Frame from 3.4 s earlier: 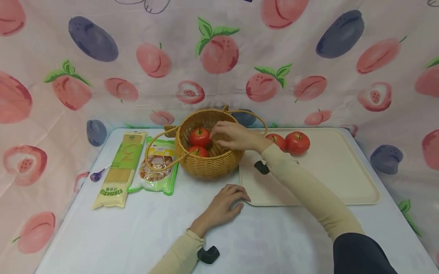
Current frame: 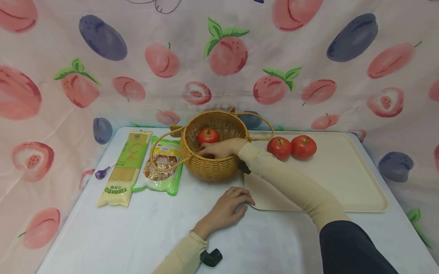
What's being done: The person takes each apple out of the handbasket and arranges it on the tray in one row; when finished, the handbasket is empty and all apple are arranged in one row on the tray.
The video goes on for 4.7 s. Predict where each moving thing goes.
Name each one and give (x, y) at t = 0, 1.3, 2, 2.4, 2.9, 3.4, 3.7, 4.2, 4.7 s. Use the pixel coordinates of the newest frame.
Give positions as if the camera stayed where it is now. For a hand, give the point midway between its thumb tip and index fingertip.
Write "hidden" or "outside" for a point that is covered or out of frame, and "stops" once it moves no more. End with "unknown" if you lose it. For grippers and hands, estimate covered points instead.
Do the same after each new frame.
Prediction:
red apple: (206, 155) (213, 145) (223, 138) (229, 132) (236, 128) (245, 124) (253, 126) (268, 138) (276, 141)
left hand: (251, 205) (251, 205) (251, 205) (251, 205) (252, 205) (252, 205) (251, 204) (253, 206) (259, 209)
right hand: (201, 160) (209, 147) (219, 138) (226, 133) (235, 128) (245, 125) (253, 127) (268, 137) (274, 142)

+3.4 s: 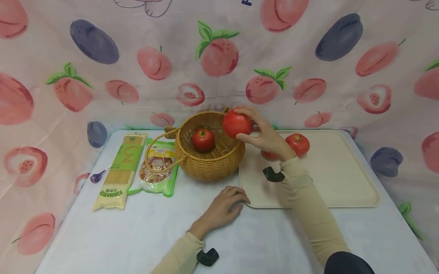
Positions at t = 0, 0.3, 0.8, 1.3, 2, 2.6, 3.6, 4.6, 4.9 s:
red apple: (237, 124) (245, 126) (260, 137) (268, 140) (285, 141) (293, 139) (311, 137) (321, 139) (322, 140)
left hand: (246, 203) (246, 203) (248, 205) (254, 207) (255, 207) unknown
right hand: (238, 125) (245, 127) (260, 136) (267, 141) (283, 140) (290, 138) (308, 133) (320, 133) (320, 134)

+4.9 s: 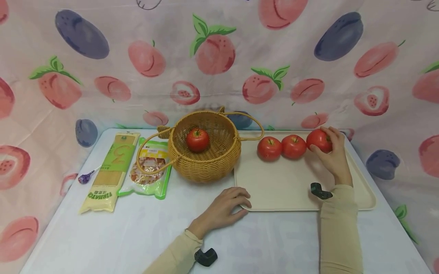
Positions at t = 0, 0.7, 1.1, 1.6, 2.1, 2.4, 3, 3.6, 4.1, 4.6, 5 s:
right hand: (317, 136) (315, 140) (314, 140) (315, 139) (314, 140) (314, 141) (317, 138) (314, 126) (279, 126) (256, 128) (244, 128)

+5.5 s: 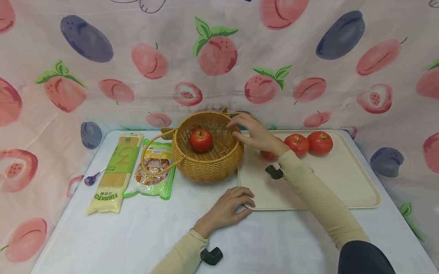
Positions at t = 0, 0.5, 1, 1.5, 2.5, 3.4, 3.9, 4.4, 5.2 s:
red apple: (201, 141) (201, 141) (201, 141) (200, 141) (201, 142) (205, 149) (206, 152) (210, 153) (213, 154)
right hand: (231, 131) (222, 134) (210, 137) (206, 141) (203, 143) (203, 150) (204, 152) (208, 157) (209, 158)

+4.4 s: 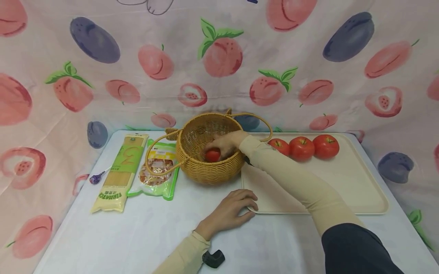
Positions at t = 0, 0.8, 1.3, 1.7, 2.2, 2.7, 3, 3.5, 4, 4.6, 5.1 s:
red apple: (214, 155) (216, 156) (214, 153) (211, 148) (217, 136) (224, 130) (227, 129) (239, 126) (255, 127) (271, 127) (284, 131)
right hand: (212, 158) (213, 159) (211, 157) (207, 150) (212, 138) (217, 132) (220, 130) (232, 126) (248, 125) (264, 125) (276, 129)

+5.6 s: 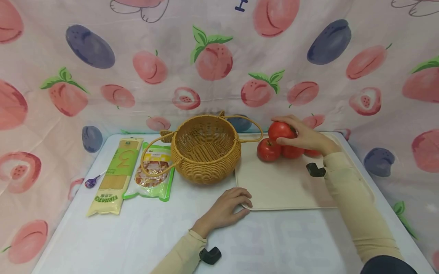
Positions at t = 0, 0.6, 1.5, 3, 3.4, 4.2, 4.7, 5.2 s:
red apple: (283, 133) (293, 134) (313, 133) (337, 134) (339, 135) (339, 140) (337, 144) (336, 144)
right hand: (276, 131) (289, 130) (309, 129) (333, 130) (335, 130) (335, 134) (334, 138) (333, 140)

